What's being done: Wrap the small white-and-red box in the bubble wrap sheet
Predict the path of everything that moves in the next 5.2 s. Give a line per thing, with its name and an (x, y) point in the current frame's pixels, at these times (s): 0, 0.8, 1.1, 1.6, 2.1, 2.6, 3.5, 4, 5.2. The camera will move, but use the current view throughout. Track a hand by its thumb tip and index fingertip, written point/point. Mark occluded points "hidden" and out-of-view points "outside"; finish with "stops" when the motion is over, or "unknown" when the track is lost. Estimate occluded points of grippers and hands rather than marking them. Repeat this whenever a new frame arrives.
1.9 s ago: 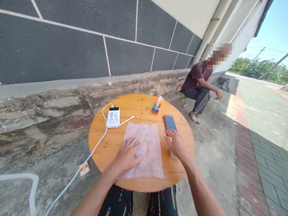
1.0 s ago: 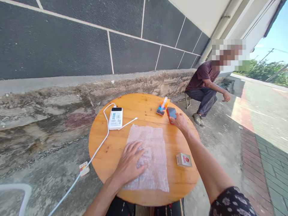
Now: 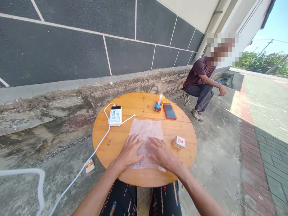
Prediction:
small white-and-red box: (179, 142) (179, 142) (179, 142) (179, 142) (179, 142) (179, 142) (177, 141) (179, 142) (144, 137)
left hand: (143, 154)/(145, 142) (142, 157)/(143, 142) (141, 158)/(143, 142) (139, 135)/(139, 129) (139, 155)/(143, 142) (139, 155)/(142, 142) (139, 156)/(142, 143) (136, 152)/(139, 144) (136, 152)/(139, 145)
right hand: (151, 153)/(146, 144) (157, 132)/(154, 129) (143, 135)/(142, 129) (144, 135)/(144, 128) (145, 135)/(144, 128) (148, 155)/(144, 145) (178, 147)/(175, 140) (181, 147)/(180, 136) (149, 143)/(144, 133)

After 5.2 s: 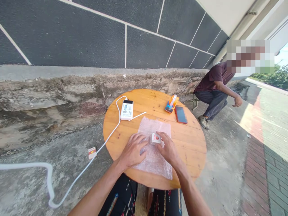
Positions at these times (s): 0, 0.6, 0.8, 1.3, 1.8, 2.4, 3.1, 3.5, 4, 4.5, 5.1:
small white-and-red box: (156, 138) (156, 138) (156, 139) (156, 140) (156, 140) (156, 140) (158, 148) (159, 154) (159, 154) (155, 152) (155, 152)
left hand: (145, 151)/(149, 144) (145, 152)/(149, 144) (145, 152)/(149, 144) (144, 152)/(149, 144) (146, 171)/(155, 160) (148, 164)/(153, 167) (154, 150)/(156, 152) (156, 148)/(156, 152) (157, 147)/(157, 151) (145, 141)/(147, 140) (137, 148)/(134, 145)
right hand: (160, 144)/(156, 133) (159, 144)/(155, 134) (159, 144)/(155, 134) (163, 175)/(159, 162) (167, 173)/(161, 172) (160, 146)/(157, 134) (167, 151)/(159, 148) (174, 153)/(170, 144) (179, 159)/(176, 152) (159, 157)/(155, 153) (159, 157)/(155, 152)

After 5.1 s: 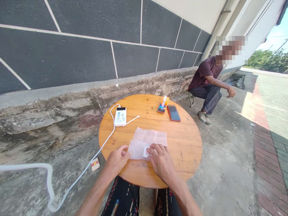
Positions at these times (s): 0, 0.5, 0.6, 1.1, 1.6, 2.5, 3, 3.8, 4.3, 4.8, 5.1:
pinkish bubble wrap sheet: (148, 144) (149, 143) (150, 143) (152, 143) (153, 141) stops
left hand: (130, 151)/(129, 149) (138, 150)/(136, 155) (137, 149)/(137, 154) (143, 148)/(141, 152) (143, 149)/(144, 151) (139, 147)/(139, 154) (139, 148)/(136, 153) (146, 143)/(144, 150) (146, 151)/(146, 153) (142, 160)/(151, 153) (145, 157)/(153, 154)
right hand: (151, 156)/(147, 152) (151, 156)/(148, 153) (151, 156)/(148, 152) (151, 156)/(148, 154) (151, 156)/(149, 155) (150, 156)/(149, 156) (150, 157)/(150, 156) (150, 156)/(149, 155) (150, 156)/(148, 154) (152, 156)/(149, 146) (151, 156)/(150, 144)

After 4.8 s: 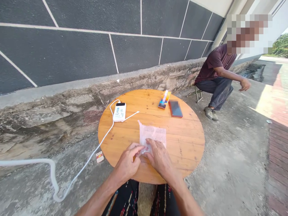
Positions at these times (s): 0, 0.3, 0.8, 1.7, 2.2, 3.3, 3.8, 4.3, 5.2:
pinkish bubble wrap sheet: (151, 138) (151, 138) (152, 142) (153, 143) (153, 143) (146, 138) (145, 139) (146, 138) (144, 141)
left hand: (137, 156)/(147, 149) (140, 153)/(149, 150) (142, 153)/(151, 152) (140, 153)/(149, 154) (143, 154)/(153, 155) (140, 153)/(147, 152) (140, 154)/(145, 158) (142, 150)/(140, 153) (139, 146)/(142, 144)
right hand: (148, 152)/(146, 141) (147, 152)/(146, 140) (159, 156)/(157, 144) (162, 151)/(166, 147) (162, 151)/(164, 145) (148, 148)/(150, 139) (149, 153)/(149, 142) (147, 155)/(146, 141) (149, 158)/(147, 144)

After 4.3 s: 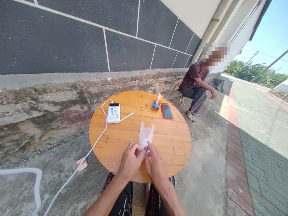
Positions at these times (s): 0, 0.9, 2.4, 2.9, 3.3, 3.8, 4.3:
left hand: (143, 150)/(141, 154) (140, 147)/(142, 145) (143, 139)/(144, 144) (142, 149)/(145, 150) (145, 153)/(146, 154) stops
right hand: (148, 156)/(147, 142) (150, 158)/(148, 145) (149, 157)/(148, 144) (150, 156)/(150, 143) (150, 156)/(153, 140) (156, 149)/(152, 140) (151, 136)/(147, 139)

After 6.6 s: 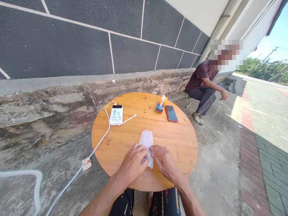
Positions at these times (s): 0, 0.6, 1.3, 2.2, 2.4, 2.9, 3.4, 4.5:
pinkish bubble wrap sheet: (147, 147) (147, 147) (147, 153) (146, 152) (147, 151) (146, 149) (147, 146) (145, 154)
left hand: (146, 158)/(147, 161) (145, 157)/(146, 160) (146, 150)/(144, 158) (145, 161)/(149, 150) (144, 152)/(147, 144) (143, 145)/(149, 144) (143, 141)/(147, 138) (143, 155)/(145, 148)
right hand: (153, 154)/(148, 150) (149, 165)/(147, 153) (149, 161)/(146, 156) (149, 165)/(147, 151) (149, 163)/(147, 151) (148, 159)/(146, 151) (147, 145)/(149, 139) (150, 153)/(146, 148)

